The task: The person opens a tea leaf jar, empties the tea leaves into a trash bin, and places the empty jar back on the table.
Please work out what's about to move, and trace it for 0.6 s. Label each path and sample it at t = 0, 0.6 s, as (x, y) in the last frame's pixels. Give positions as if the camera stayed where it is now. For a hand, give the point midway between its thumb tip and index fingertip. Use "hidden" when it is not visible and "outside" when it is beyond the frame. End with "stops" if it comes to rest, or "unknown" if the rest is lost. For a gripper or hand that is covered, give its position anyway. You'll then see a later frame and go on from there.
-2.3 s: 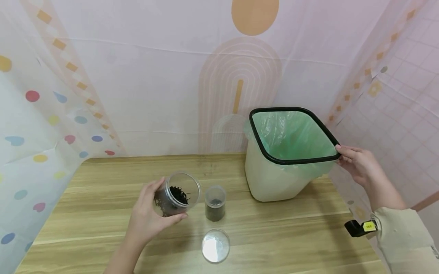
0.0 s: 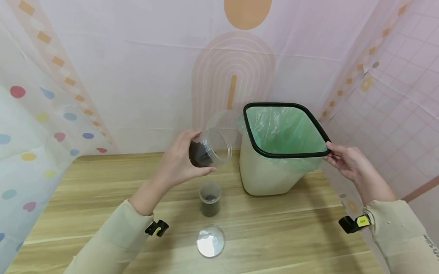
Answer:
clear plastic tea jar: (209, 150) (220, 136)
left hand: (197, 151) (208, 139)

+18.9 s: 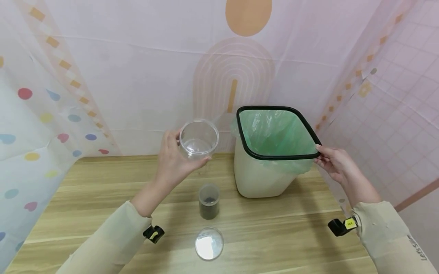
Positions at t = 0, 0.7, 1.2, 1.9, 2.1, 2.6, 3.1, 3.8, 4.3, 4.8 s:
clear plastic tea jar: (198, 142) (178, 158) (167, 173) (159, 190) (157, 193) (154, 197) (152, 200) (149, 204) (146, 205) (146, 205)
left hand: (187, 145) (170, 162) (159, 177) (150, 194) (149, 197) (145, 201) (142, 204) (139, 206) (136, 208) (135, 209)

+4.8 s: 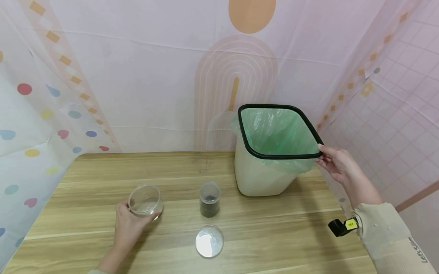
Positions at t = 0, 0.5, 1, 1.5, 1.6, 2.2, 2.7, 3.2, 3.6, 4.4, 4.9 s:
left hand: (136, 206) (136, 206) (136, 205) (135, 203) (134, 202) (129, 204) (138, 206) (148, 208) (155, 209) (168, 212) (175, 212)
right hand: (307, 147) (307, 147) (307, 147) (307, 147) (307, 147) (307, 146) (314, 143) (305, 155) (292, 168) (253, 190) (237, 196)

